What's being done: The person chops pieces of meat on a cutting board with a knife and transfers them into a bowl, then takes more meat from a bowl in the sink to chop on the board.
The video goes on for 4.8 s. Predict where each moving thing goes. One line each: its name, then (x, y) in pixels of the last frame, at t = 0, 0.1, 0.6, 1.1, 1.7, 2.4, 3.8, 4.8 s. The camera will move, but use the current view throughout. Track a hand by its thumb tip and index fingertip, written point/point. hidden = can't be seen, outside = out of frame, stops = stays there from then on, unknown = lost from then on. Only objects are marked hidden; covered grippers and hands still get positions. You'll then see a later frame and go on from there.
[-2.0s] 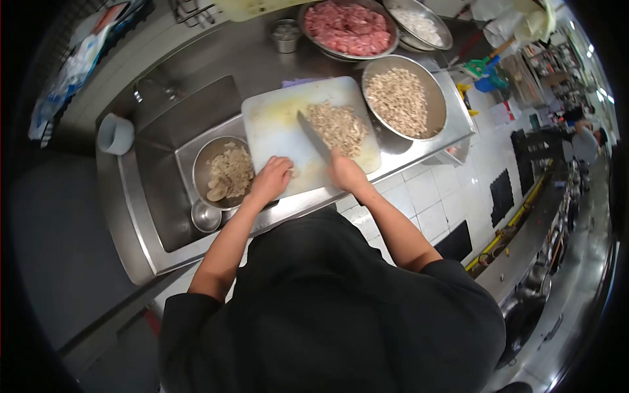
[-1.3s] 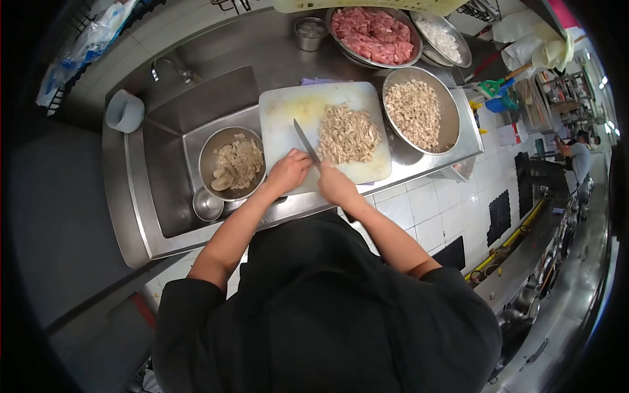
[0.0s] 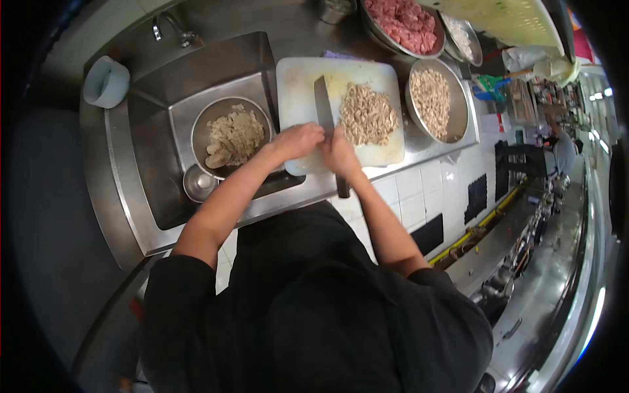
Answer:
cleaver with dark handle: (325, 116) (328, 124) (338, 128) (364, 91) (337, 114) (337, 112) (328, 116) (339, 123)
small handful of cooked meat slices: hidden hidden hidden hidden hidden (288, 125) (333, 144) hidden
left hand: (313, 143)/(319, 141) (315, 141)/(320, 138) (282, 112)/(284, 109) (230, 132)/(230, 125) (238, 134)/(237, 126) (291, 131)/(291, 122) (332, 150)/(336, 141) (332, 155)/(337, 149)
right hand: (328, 143)/(333, 134) (330, 148)/(335, 138) (340, 151)/(347, 152) (354, 113)/(360, 111) (340, 139)/(347, 139) (345, 138)/(351, 136) (344, 143)/(344, 135) (358, 157)/(356, 149)

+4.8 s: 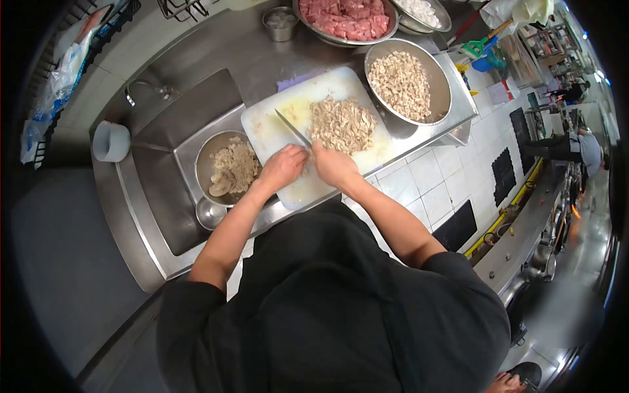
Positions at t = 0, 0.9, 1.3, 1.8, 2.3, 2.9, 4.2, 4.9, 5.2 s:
cleaver with dark handle: (298, 134) (294, 127) (306, 154) (293, 131) (292, 140) (281, 133) (273, 135) (269, 134) (268, 132)
left hand: (302, 165)/(306, 158) (300, 167)/(302, 160) (300, 167)/(301, 158) (294, 167)/(299, 160) (289, 167)/(294, 161) (287, 168)/(290, 162) (274, 168)/(274, 160) stops
right hand: (324, 162)/(322, 154) (311, 153)/(313, 147) (325, 179)/(328, 171) (312, 158)/(312, 150) (312, 165)/(315, 153) (301, 162)/(302, 155) (296, 160)/(295, 149) (290, 159)/(289, 151) (289, 158)/(289, 150)

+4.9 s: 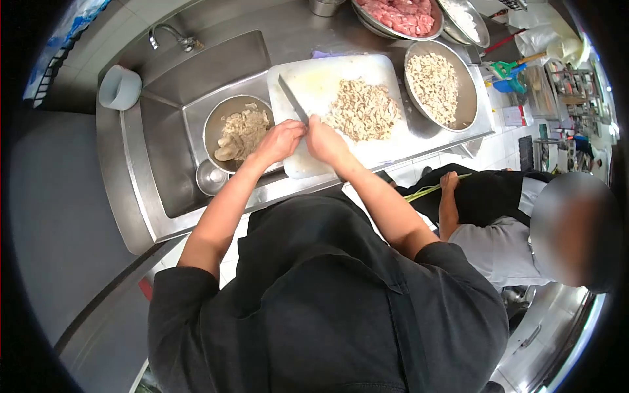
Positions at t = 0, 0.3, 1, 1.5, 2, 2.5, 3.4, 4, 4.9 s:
cleaver with dark handle: (297, 104) (295, 102) (293, 100) (341, 123) (323, 102) (332, 103) (330, 103) (353, 124) (345, 123)
large handful of cooked meat slices: hidden hidden hidden hidden hidden hidden (233, 149) (284, 121) (319, 126)
left hand: (297, 138)/(305, 133) (295, 136)/(301, 132) (287, 131)/(291, 130) (226, 123)/(226, 121) (229, 144)/(229, 142) (251, 138)/(248, 136) (233, 143)/(234, 139) (291, 131)/(291, 108) (304, 112)/(303, 100)
right hand: (314, 134)/(314, 127) (312, 133)/(313, 125) (307, 127)/(312, 119) (346, 147)/(353, 139) (324, 123)/(335, 119) (328, 123)/(339, 125) (329, 120)/(340, 122) (359, 147)/(367, 143) (355, 147)/(361, 142)

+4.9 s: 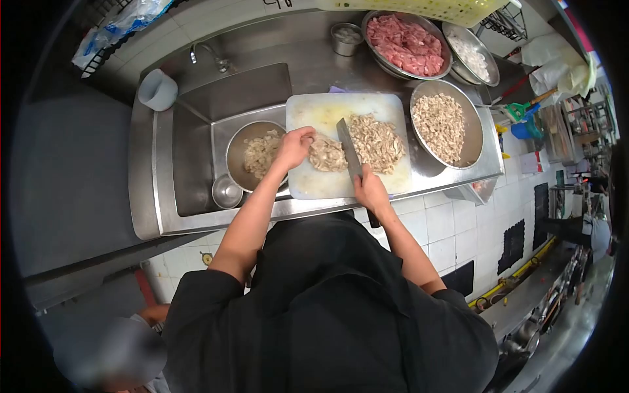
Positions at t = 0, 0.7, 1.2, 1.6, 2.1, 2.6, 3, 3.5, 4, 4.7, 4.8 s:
cleaver with dark handle: (351, 154) (350, 152) (348, 149) (347, 150) (347, 149) (347, 149) (347, 148) (347, 149) (346, 160) (330, 132) (335, 133)
left hand: (314, 139)/(315, 129) (331, 172)/(336, 147) (337, 166)/(335, 137) (339, 167)/(337, 143) (338, 162)/(336, 142) (334, 170)/(330, 134) (339, 168)/(338, 139) (333, 174)/(329, 140) (335, 161)/(336, 151) stops
right hand: (357, 177)/(364, 174) (358, 177)/(362, 173) (355, 177)/(359, 171) (354, 176)/(359, 172) (354, 177)/(360, 171) (354, 179)/(360, 173) (354, 178)/(360, 173) (357, 179)/(360, 172) (358, 194)/(359, 188) (346, 162)/(347, 155) (350, 166)/(351, 158)

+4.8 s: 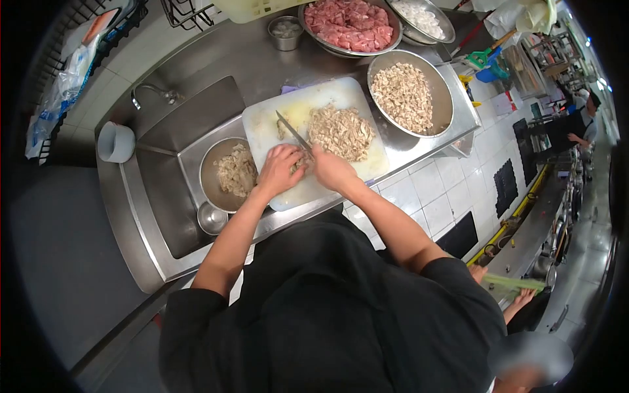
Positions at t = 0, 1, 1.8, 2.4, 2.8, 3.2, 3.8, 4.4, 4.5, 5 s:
cleaver with dark handle: (298, 137) (293, 140) (313, 154) (297, 146) (291, 135) (292, 160) (270, 152) (306, 150) (313, 151) (290, 154)
large handful of cooked meat slices: (302, 161) (298, 165) (303, 166) (296, 170) (294, 169) (293, 169) (288, 155) (286, 166) (293, 162) (293, 160)
left hand: (303, 166)/(303, 157) (295, 167)/(295, 160) (300, 163)/(303, 155) (294, 165)/(296, 161) (291, 168)/(293, 164) (285, 174)/(285, 167) (279, 179)/(281, 173) (279, 177)/(282, 154) (283, 176)/(287, 154) (288, 177)/(289, 159)
right hand: (322, 166)/(321, 158) (318, 165)/(316, 158) (332, 183)/(332, 173) (308, 177)/(312, 170) (301, 166)/(306, 158) (319, 188)/(318, 178) (297, 180)/(295, 171) (321, 176)/(325, 169) (327, 179)/(331, 171) (309, 186)/(309, 177)

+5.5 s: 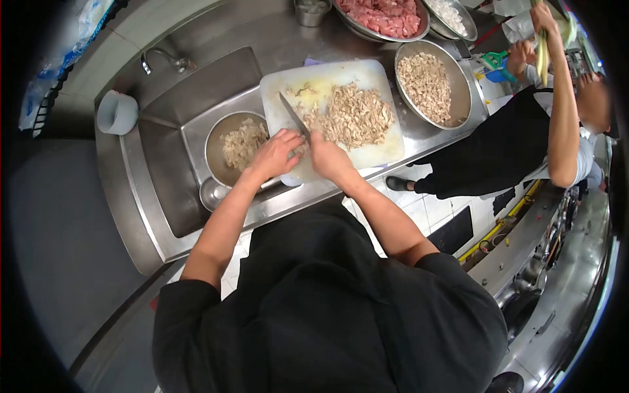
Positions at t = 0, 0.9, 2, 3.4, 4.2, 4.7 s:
cleaver with dark handle: (298, 120) (311, 146) (331, 116) (401, 154) (404, 125) (451, 141)
pile of chopped cooked meat: (358, 116) (358, 116) (362, 112) (354, 112) (381, 105) (433, 82)
left hand: (299, 157)/(302, 144) (294, 151)/(297, 144) (288, 102)/(283, 90) (403, 126)/(393, 104) (419, 93)/(415, 77) (449, 77)/(444, 69)
right hand: (319, 151)/(319, 143) (330, 175)/(332, 164) (343, 142)/(347, 135) (402, 168)/(398, 170) (402, 130)/(400, 129) (449, 155)/(444, 151)

